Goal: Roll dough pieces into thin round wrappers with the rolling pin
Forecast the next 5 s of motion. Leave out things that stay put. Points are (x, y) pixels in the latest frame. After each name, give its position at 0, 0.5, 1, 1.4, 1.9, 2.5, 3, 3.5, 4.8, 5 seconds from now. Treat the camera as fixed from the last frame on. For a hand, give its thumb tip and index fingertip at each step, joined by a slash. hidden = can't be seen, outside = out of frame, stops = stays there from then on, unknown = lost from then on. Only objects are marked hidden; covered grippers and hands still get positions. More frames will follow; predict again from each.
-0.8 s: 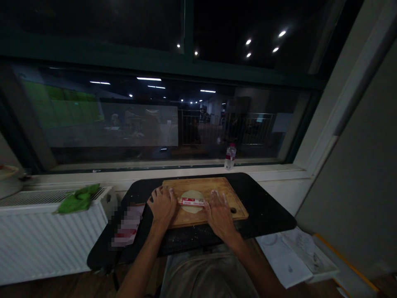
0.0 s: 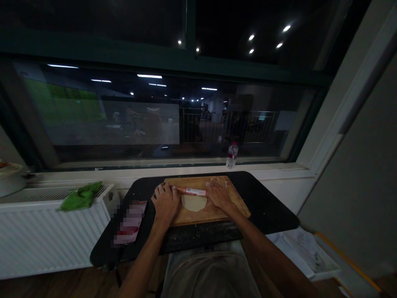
wooden rolling pin with red and white label: (194, 192) (190, 191) (197, 177) stops
left hand: (173, 187)/(169, 182) (194, 204)/(190, 195) (194, 207)/(192, 194) (202, 204)/(194, 190) (209, 206)/(200, 193) (200, 210)/(192, 186) (200, 210)/(191, 186) (200, 210)/(193, 190) stops
right hand: (207, 184)/(209, 181) (204, 187)/(203, 188) (207, 185)/(204, 183) (208, 185)/(206, 182) (207, 185)/(205, 183) stops

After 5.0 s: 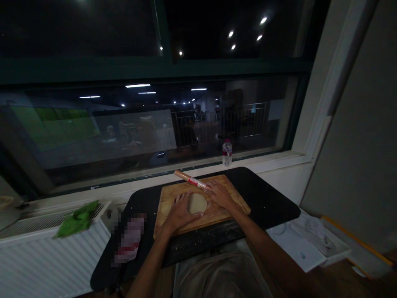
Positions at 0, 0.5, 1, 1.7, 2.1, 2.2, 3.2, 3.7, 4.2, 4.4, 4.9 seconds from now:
wooden rolling pin with red and white label: (196, 182) (196, 183) (196, 182) (196, 183) (196, 183) (195, 182) (191, 197) (190, 194) (190, 193) (190, 193) (193, 205)
left hand: (202, 213)/(193, 192) (201, 212)/(193, 193) (201, 212)/(193, 192) (198, 214)/(193, 193) (199, 212)/(191, 193) (198, 213)/(191, 193) (180, 190)/(182, 183) (179, 190)/(178, 183) (179, 185)/(177, 179) (180, 190)/(179, 183) (181, 207)/(181, 198)
right hand: (205, 188)/(204, 187) (205, 188)/(204, 187) (205, 188)/(203, 188) (205, 188)/(203, 187) (205, 188)/(204, 187) (205, 188)/(203, 188) (201, 198)/(198, 195) (197, 186)/(196, 185) (196, 183)/(195, 181) (197, 184)/(196, 182) (204, 204)/(201, 194)

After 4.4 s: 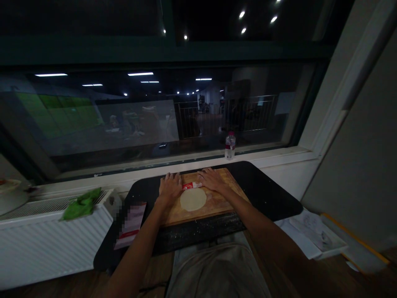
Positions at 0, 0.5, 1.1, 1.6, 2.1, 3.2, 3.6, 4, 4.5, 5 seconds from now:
wooden rolling pin with red and white label: (191, 185) (193, 196) (192, 189) (193, 177) (196, 178) stops
left hand: (181, 181)/(180, 174) (181, 198)/(182, 190) (181, 187)/(183, 181) (181, 183)/(181, 180) (193, 193)/(190, 186) (190, 188)/(189, 187) (190, 188)/(192, 188) (192, 189)/(193, 188) (193, 189)/(193, 189) (191, 189)/(192, 191)
right hand: (198, 177)/(197, 174) (204, 196)/(202, 186) (200, 182)/(199, 178) (204, 183)/(201, 175) (206, 186)/(202, 184) (195, 186)/(190, 185) (193, 188)/(189, 185) (193, 188)/(190, 187) (191, 188)/(192, 190) (195, 188)/(191, 189)

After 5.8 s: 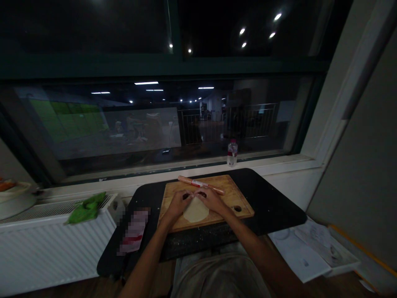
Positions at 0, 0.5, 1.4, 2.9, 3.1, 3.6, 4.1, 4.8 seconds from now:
wooden rolling pin with red and white label: (200, 185) (200, 185) (198, 201) (199, 187) stops
left hand: (195, 195)/(195, 197) (193, 195)/(193, 197) (184, 193)/(186, 190) (181, 186)/(181, 182) (190, 195)/(192, 196) (199, 203)/(197, 196) (206, 215)/(205, 199) (200, 213)/(197, 194)
right hand: (196, 194)/(193, 196) (196, 194)/(193, 197) (211, 202)/(205, 196) (209, 189)/(208, 187) stops

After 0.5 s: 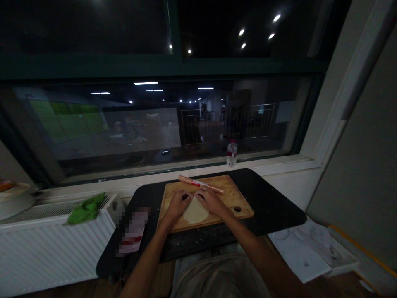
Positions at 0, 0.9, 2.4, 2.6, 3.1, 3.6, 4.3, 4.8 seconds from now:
wooden rolling pin with red and white label: (201, 185) (198, 202) (199, 187) stops
left hand: (192, 195)/(193, 198) (184, 193)/(185, 191) (181, 187)/(181, 182) (190, 195)/(192, 196) (199, 203)/(197, 196) (206, 216)/(205, 199) (200, 213)/(197, 194) (195, 214)/(194, 195)
right hand: (196, 195)/(193, 197) (211, 203)/(205, 197) (209, 190)/(208, 188) stops

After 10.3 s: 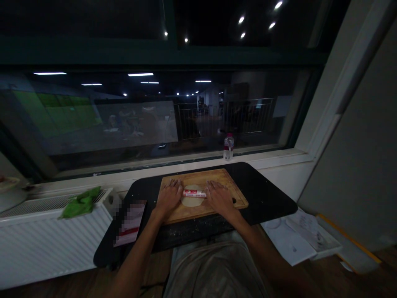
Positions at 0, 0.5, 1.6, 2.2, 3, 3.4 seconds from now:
right hand: (206, 188)/(206, 182) (206, 192)/(206, 186) (205, 179)/(203, 173) (207, 184)/(205, 180) (207, 183)/(206, 179) (205, 177)/(202, 172)

